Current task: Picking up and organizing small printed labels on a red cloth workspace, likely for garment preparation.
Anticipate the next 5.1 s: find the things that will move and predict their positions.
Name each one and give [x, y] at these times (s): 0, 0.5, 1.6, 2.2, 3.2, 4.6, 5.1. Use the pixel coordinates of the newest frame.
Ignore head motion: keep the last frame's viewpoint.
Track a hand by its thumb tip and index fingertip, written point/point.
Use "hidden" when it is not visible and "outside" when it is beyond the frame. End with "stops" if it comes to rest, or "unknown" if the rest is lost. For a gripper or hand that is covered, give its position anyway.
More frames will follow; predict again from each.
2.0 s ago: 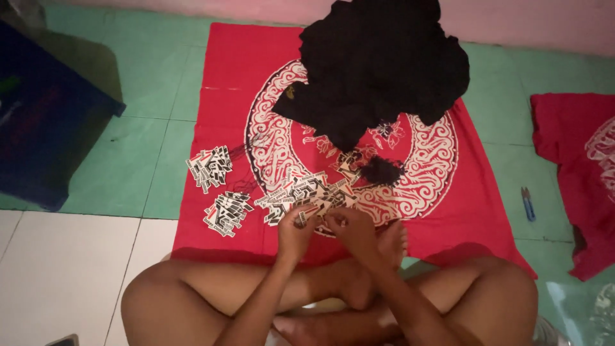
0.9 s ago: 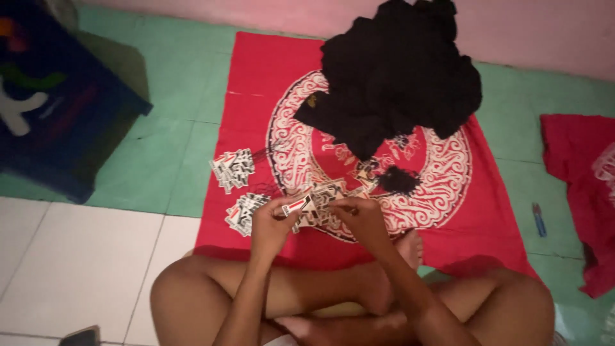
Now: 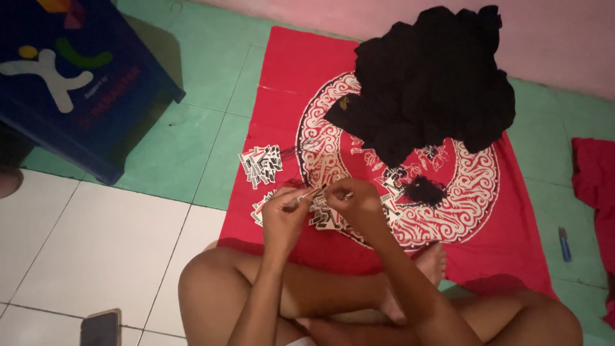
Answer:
printed label tag: [306, 195] [299, 195] [280, 213] [274, 206] hidden hidden hidden
left hand: [312, 200]/[314, 190] [299, 199]/[304, 191] [276, 218]/[277, 212] [261, 208]/[263, 209] [306, 209]/[295, 187] [387, 213]/[386, 196] [402, 201]/[403, 186]
right hand: [326, 197]/[327, 191] [316, 194]/[319, 185] [295, 221]/[294, 215] [324, 172]/[326, 172] [442, 210]/[435, 203] [459, 189]/[460, 178] [490, 185]/[490, 180]

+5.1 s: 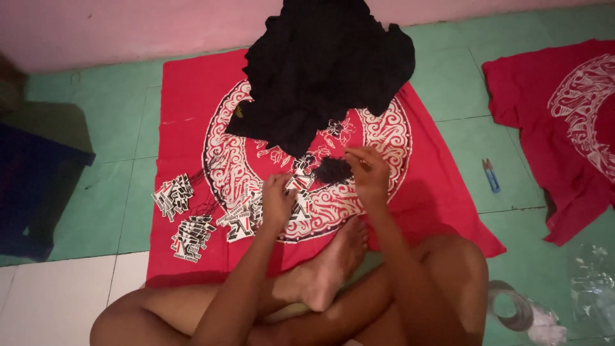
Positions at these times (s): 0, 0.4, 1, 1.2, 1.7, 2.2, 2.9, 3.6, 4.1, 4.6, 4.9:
printed label tag: [296, 185] [282, 199] [250, 224] [243, 224] [247, 229] [254, 233] [241, 232] [245, 238] [229, 235] [243, 235] [243, 228]
left hand: [297, 191]/[293, 177] [280, 196]/[276, 191] [241, 226]/[242, 217] [245, 229]/[243, 217] [256, 232]/[252, 221] [260, 238]/[256, 223] [244, 237]/[243, 221] [249, 234]/[253, 231] [232, 230]/[235, 227] [244, 235]/[251, 224] [241, 234]/[227, 206]
right hand: [346, 153]/[346, 148] [320, 175]/[319, 171] [269, 220]/[269, 214] [265, 225]/[267, 218] [262, 224]/[262, 221] [271, 224]/[274, 226] [269, 223]/[269, 224] [264, 233]/[264, 231] [304, 203]/[303, 204] [290, 201]/[297, 212] [266, 228]/[266, 214]

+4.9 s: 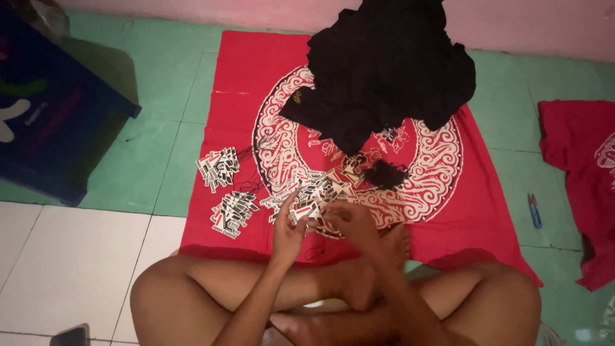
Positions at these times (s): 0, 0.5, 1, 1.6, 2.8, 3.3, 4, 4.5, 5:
printed label tag: [305, 211] [305, 212] [307, 214] [311, 213] [252, 212] [233, 208] [233, 208] [239, 207] hidden
left hand: [306, 217]/[295, 187] [310, 219]/[311, 205] [313, 218]/[312, 205] [315, 219]/[316, 207] [243, 220]/[247, 213] [219, 212]/[220, 216] [218, 209]/[218, 211] [216, 208]/[212, 205] [280, 207]/[279, 198]
right hand: [324, 216]/[325, 202] [329, 211]/[329, 213] [328, 214]/[332, 212] [324, 214]/[329, 213] [319, 216]/[319, 212] [272, 178]/[275, 172] [290, 167]/[297, 169] [365, 200]/[360, 188] [404, 197]/[408, 184]

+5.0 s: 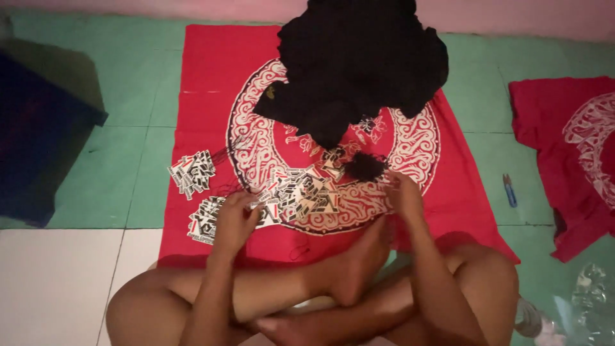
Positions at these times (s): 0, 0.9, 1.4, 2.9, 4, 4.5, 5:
printed label tag: hidden hidden hidden [330, 164] [313, 166] [283, 167] [296, 174]
bundle of black strings: [365, 167] [365, 167] [365, 167] [369, 154] [378, 172] stops
left hand: [259, 208]/[257, 200] [268, 205]/[268, 201] [300, 245]/[302, 236] [334, 173]/[322, 161] [301, 171]/[300, 164] [276, 174]/[274, 163] [286, 179]/[286, 171]
right hand: [384, 188]/[387, 174] [391, 181]/[388, 178] [380, 195]/[375, 192] [400, 139]/[400, 134] [388, 156]/[398, 150] [302, 247]/[305, 242] [310, 228]/[305, 227]

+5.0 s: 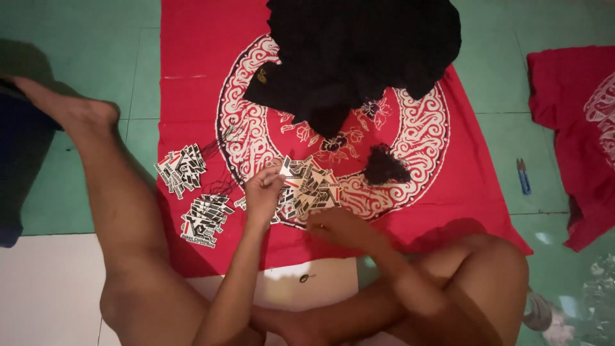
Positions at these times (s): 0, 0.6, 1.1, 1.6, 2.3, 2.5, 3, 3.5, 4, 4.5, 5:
printed label tag: [293, 172] [317, 185] [322, 183] [323, 184] [327, 192] [333, 196] [323, 189] [318, 194] [307, 189] [318, 188] [321, 192]
left hand: [283, 179]/[282, 170] [311, 189]/[311, 179] [324, 197]/[323, 183] [328, 199]/[325, 182] [332, 204]/[333, 192] [329, 201]/[334, 193] [318, 191]/[323, 182] [306, 188]/[311, 185] [303, 187]/[306, 182] [318, 198]/[313, 185] [320, 198]/[321, 183]
right hand: [310, 231]/[305, 229] [330, 190]/[327, 183] [327, 192]/[328, 183] [330, 185]/[330, 183] [330, 193]/[333, 193] [336, 189]/[335, 188] [329, 188]/[328, 183] [328, 197]/[326, 186] [360, 172]/[368, 181] [329, 193]/[328, 175] [328, 193]/[328, 190]

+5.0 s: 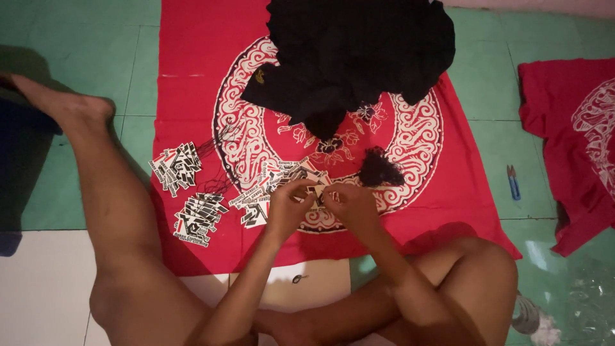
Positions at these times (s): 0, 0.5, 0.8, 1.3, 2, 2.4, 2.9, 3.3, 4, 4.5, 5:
printed label tag: [316, 194] [318, 196] [318, 198] [313, 204] [202, 208] [195, 212] [199, 212] stops
left hand: [315, 200]/[316, 185] [321, 199]/[326, 188] [318, 199]/[324, 190] [304, 208]/[313, 208] [187, 228]/[190, 219] [175, 224]/[181, 214] [214, 202]/[213, 188] [317, 210]/[318, 200] [325, 206]/[329, 201] [319, 194]/[321, 188] [313, 193]/[312, 188]
right hand: [324, 195]/[324, 192] [327, 196]/[330, 195] [321, 196]/[318, 189] [314, 213]/[318, 206] [242, 188]/[245, 187] [227, 180]/[225, 175] [321, 180]/[319, 172] [359, 185]/[359, 179] [383, 157]/[384, 152] [400, 156]/[402, 138] [391, 183]/[392, 170]

